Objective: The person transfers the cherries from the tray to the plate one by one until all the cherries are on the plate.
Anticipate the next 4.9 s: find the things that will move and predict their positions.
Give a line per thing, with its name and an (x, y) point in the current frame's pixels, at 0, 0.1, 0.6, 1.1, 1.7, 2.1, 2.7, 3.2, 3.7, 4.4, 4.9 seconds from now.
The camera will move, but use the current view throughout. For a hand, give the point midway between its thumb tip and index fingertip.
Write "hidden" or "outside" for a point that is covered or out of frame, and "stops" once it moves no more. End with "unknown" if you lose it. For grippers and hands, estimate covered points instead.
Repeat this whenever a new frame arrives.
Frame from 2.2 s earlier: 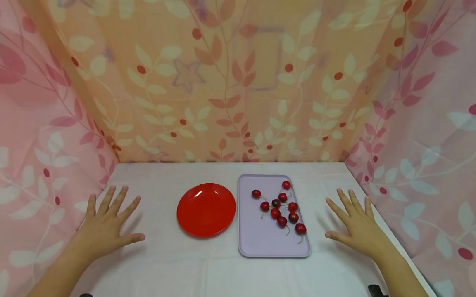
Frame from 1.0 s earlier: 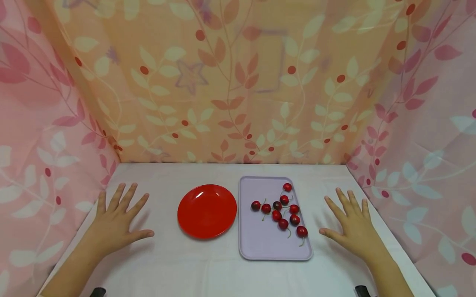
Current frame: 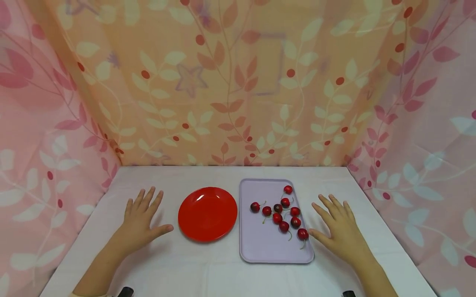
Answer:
left hand: (164, 210) (166, 210) (172, 211) (173, 212) (176, 218) (178, 221) (179, 222) unknown
right hand: (311, 219) (309, 220) (304, 221) (296, 227) (294, 231) (292, 228) (292, 232) (289, 233) (287, 234) (288, 236) (287, 239)

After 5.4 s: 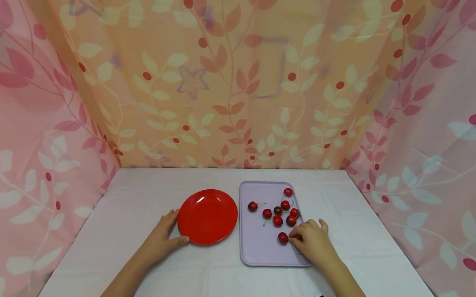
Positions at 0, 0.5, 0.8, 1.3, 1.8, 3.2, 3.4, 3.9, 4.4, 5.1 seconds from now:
dark red cherry with stem: (283, 238) (284, 242) (284, 242) (288, 247) (286, 247) (279, 240) (275, 234) (258, 223) (242, 213) (216, 208)
right hand: (289, 241) (291, 242) (291, 245) (292, 244) (294, 245) (289, 237) (286, 233) (269, 222) (252, 211) (225, 203)

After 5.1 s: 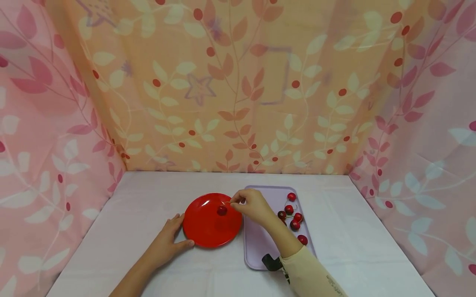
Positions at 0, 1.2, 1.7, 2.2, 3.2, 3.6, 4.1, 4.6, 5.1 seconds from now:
dark red cherry with stem: (222, 210) (198, 219) stops
right hand: (230, 206) (206, 214) (204, 211) (213, 210) (255, 216) (274, 223) (290, 227) (293, 235) (292, 240)

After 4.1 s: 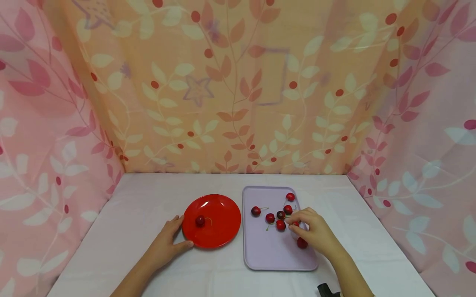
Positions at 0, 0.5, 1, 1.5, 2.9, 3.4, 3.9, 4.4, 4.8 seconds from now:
dark red cherry with stem: (302, 243) (302, 243) (301, 240) (300, 237) (292, 226) (276, 217) (256, 209) (241, 204) (230, 202)
right hand: (289, 227) (292, 235) (291, 240) (288, 240) (294, 224) (283, 212) (264, 205) (249, 200) (237, 198)

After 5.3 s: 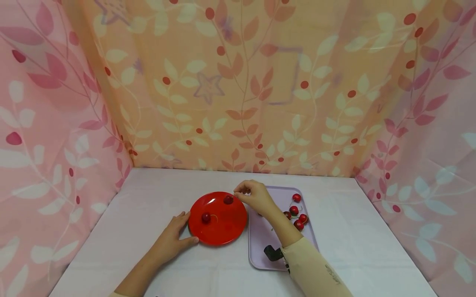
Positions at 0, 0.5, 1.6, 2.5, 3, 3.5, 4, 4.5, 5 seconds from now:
dark red cherry with stem: (228, 200) (217, 202) (209, 210) (217, 204) stops
right hand: (234, 195) (222, 197) (215, 206) (229, 200) (247, 196) (262, 197) (273, 203) (272, 208) (271, 210)

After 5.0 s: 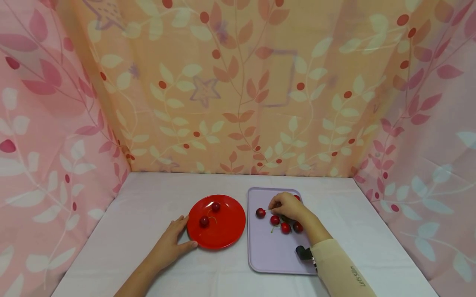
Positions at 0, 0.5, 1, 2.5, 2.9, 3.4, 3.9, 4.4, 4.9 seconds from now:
dark red cherry with stem: (260, 213) (260, 212) (256, 203) (226, 212) (216, 218) (210, 225) (208, 230) stops
right hand: (270, 212) (270, 211) (268, 206) (237, 209) (228, 215) (222, 221) (219, 224) (224, 221) (238, 219)

